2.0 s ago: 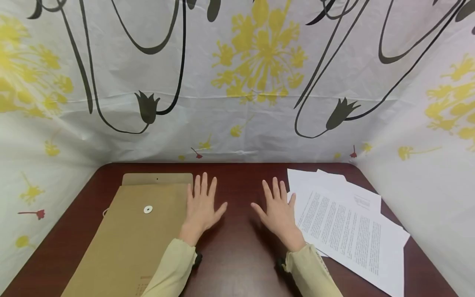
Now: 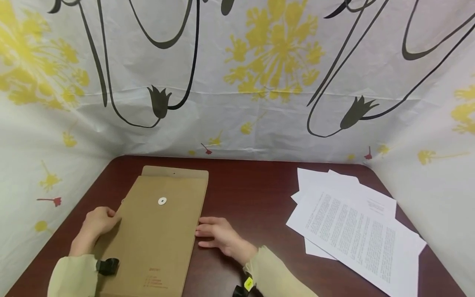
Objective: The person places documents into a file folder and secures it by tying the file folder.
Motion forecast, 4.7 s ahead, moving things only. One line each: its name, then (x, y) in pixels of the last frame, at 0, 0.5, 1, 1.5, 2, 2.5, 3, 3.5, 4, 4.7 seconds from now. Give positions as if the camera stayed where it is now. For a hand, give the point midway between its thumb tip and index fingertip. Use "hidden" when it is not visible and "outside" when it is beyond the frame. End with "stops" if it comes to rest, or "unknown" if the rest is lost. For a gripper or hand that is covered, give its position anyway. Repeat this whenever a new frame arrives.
brown paper file folder: (154, 229) (172, 225) (187, 223) (191, 224) (194, 224) (198, 219) (208, 210) (213, 208) (210, 209) (206, 218)
right hand: (203, 225) (221, 221) (233, 224) (237, 222) (240, 224) (247, 218) (257, 213) (262, 213) (260, 214) (274, 209)

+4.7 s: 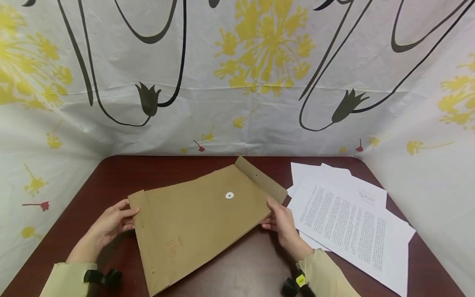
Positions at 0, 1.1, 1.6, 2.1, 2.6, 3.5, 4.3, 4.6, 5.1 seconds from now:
left hand: (144, 204) (153, 188) (152, 186) (154, 186) (157, 189) (174, 185) (208, 197) (220, 198) (237, 205)
right hand: (269, 204) (267, 244) (264, 257) (268, 242) (270, 241) (268, 237) stops

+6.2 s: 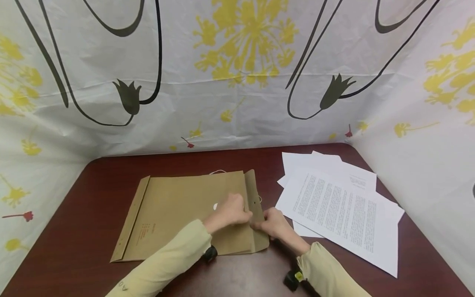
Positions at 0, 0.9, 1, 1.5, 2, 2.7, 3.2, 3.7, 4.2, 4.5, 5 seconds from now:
left hand: (248, 214) (224, 201) (224, 201) (227, 201) (224, 201) (226, 201) (228, 202) (239, 206) (245, 211) (247, 212) (256, 210)
right hand: (261, 227) (262, 226) (262, 225) (261, 226) (261, 226) (261, 226) (261, 226) (260, 226) (260, 227) (262, 227) (278, 218)

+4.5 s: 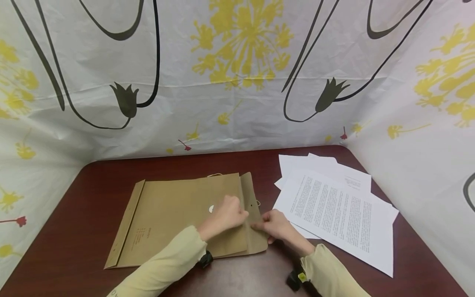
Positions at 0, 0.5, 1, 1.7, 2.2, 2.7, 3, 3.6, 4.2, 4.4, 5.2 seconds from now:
white printed document sheet: (334, 213) (334, 213) (334, 213) (334, 213) (334, 213) (334, 213) (333, 211) (334, 209) (332, 211) (327, 215) (312, 214)
left hand: (245, 214) (254, 211) (272, 212) (281, 213) (287, 215) (288, 214) (287, 210) (286, 209) (289, 200) (283, 195) (261, 178)
right hand: (260, 229) (276, 219) (291, 207) (316, 187) (331, 184) (337, 185) (337, 185) (338, 185) (341, 184) (343, 186) (342, 196)

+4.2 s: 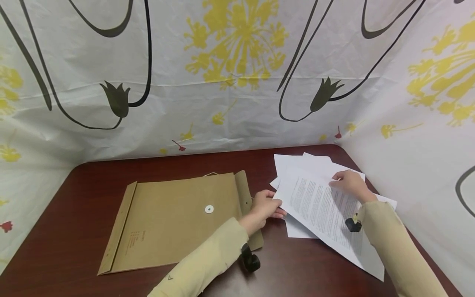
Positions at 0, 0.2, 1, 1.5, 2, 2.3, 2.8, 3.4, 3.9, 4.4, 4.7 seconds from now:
white printed document sheet: (328, 211) (323, 215) (308, 215) (286, 213) (265, 216) (259, 220) (258, 214) (251, 218) (239, 230) (238, 235) (244, 227)
left hand: (285, 200) (279, 195) (257, 178) (240, 170) (226, 167) (222, 170) (225, 202) (221, 202) (219, 207) (222, 209) (213, 213)
right hand: (336, 184) (338, 186) (337, 196) (321, 199) (300, 208) (295, 211) (295, 207) (290, 217) (292, 217) (297, 208) (306, 204)

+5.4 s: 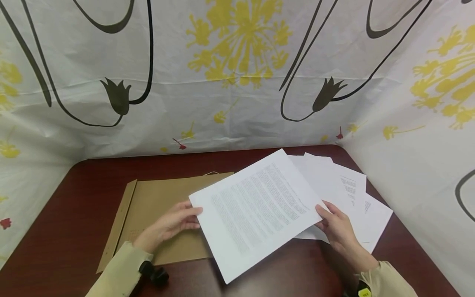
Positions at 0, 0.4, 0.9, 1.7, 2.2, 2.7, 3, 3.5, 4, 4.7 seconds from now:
white printed document sheet: (256, 209) (255, 209) (256, 214) (294, 196) (300, 194) (286, 197) (274, 200) (262, 204) (249, 208) (247, 205)
left hand: (208, 210) (208, 202) (208, 197) (234, 217) (241, 220) (238, 217) stops
right hand: (321, 202) (319, 212) (316, 223) (356, 208) (361, 206) (336, 206) (325, 209) (310, 215) (295, 222) (271, 223)

